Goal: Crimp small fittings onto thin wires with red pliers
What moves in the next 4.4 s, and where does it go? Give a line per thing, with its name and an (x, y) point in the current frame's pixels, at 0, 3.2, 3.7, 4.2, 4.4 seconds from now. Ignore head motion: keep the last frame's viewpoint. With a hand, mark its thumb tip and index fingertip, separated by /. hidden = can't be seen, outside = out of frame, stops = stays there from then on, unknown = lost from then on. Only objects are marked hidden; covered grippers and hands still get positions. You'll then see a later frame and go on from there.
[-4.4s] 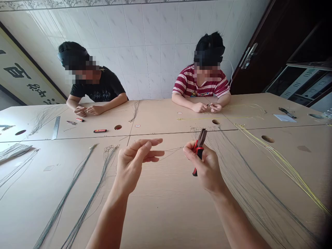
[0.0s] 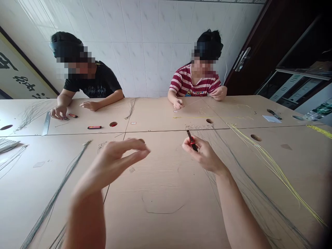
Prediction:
red and black pliers: (192, 142) hidden hidden (232, 188) (216, 182)
left hand: (154, 150)/(153, 152) (185, 133)/(190, 132) (94, 156)/(95, 156) (116, 156)/(117, 154) (120, 155)/(119, 157)

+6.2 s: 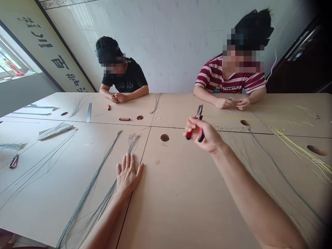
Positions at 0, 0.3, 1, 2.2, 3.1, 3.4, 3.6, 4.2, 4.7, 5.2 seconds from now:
red and black pliers: (197, 123) (281, 72) (207, 132) (231, 131) (211, 137) (213, 136) (216, 137) (215, 138) stops
thin gray wire: (158, 142) (184, 127) (190, 147) (196, 153) (201, 155) (200, 155) (199, 156) (198, 155) (198, 155) (192, 157)
left hand: (141, 164)/(131, 155) (141, 164)/(131, 155) (178, 140)/(180, 134) (191, 136)/(196, 137) (197, 140)/(207, 138) (199, 144)/(204, 142) (200, 144)/(200, 139) (196, 138)/(194, 146) (193, 137)/(195, 143) (188, 133)/(191, 136)
right hand: (188, 118)/(195, 122) (250, 74)/(269, 82) (195, 132)/(197, 137) (212, 129)/(209, 114) (198, 136)/(201, 144) (198, 135)/(200, 143) (201, 134)/(202, 143) (200, 135)/(201, 145) (198, 137)/(197, 144) (200, 135)/(198, 137)

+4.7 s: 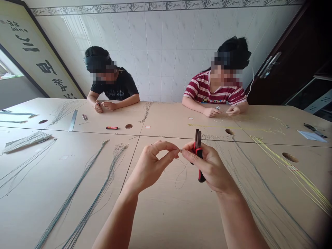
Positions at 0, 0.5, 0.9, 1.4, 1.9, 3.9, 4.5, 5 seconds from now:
red and black pliers: (199, 152) (199, 153) (195, 155) (189, 150) (195, 149) (203, 153) (248, 144) (237, 141)
thin gray wire: (182, 171) (176, 172) (177, 179) (179, 183) (177, 177) (151, 147) (200, 147) (187, 166)
left hand: (177, 151)/(179, 157) (172, 147)/(175, 150) (174, 146)/(178, 151) (175, 151)/(180, 152) (170, 149)/(176, 148) (45, 132)/(62, 114) (182, 149)/(186, 161) (201, 178)/(202, 201)
right hand: (182, 151)/(182, 158) (184, 149)/(183, 151) (181, 151)/(179, 149) (179, 150)/(180, 155) (184, 146)/(184, 152) (189, 150)/(191, 155) (227, 137)/(229, 141) (219, 134)/(221, 137)

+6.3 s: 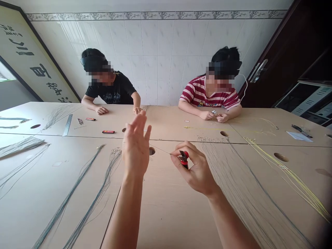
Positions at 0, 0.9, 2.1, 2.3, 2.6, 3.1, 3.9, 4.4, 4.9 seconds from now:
red and black pliers: (184, 159) (192, 150) (193, 150) (195, 150) (196, 149) (194, 151) (193, 157) (200, 151) (200, 156)
thin gray wire: (158, 149) (178, 145) (181, 145) (181, 145) (181, 146) (181, 147) (177, 142) (182, 147) (183, 149)
left hand: (129, 123)/(144, 115) (180, 140)/(177, 155) (181, 144)/(178, 152) (179, 144)/(176, 151) (179, 145)/(177, 152) (179, 147)/(176, 153) (172, 141)/(171, 148) (180, 147)/(177, 153) (177, 147)/(179, 153)
right hand: (175, 156)/(175, 161) (184, 148)/(184, 153) (185, 148)/(184, 151) (186, 148)/(183, 147) (185, 147)/(185, 152) (185, 148)/(188, 153) (181, 159)/(181, 159) (185, 149)/(185, 153) (185, 151)/(188, 156)

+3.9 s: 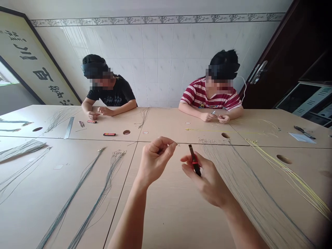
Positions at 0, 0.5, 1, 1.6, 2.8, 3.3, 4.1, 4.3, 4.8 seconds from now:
red and black pliers: (195, 160) (202, 154) (201, 159) (203, 160) (199, 163) stops
thin gray wire: (178, 145) (184, 150) (184, 152) stops
left hand: (173, 145)/(172, 151) (181, 150)/(179, 156) (178, 150)/(180, 156) (181, 152)/(180, 158) (178, 153)/(178, 156) (178, 153)/(177, 159) (180, 151)/(180, 158) (179, 154)/(181, 159) (180, 154)/(178, 162)
right hand: (183, 162)/(183, 162) (186, 152)/(186, 156) (187, 154)/(190, 159) (188, 155)/(190, 159) (187, 157)/(190, 162) (187, 158)/(190, 162) stops

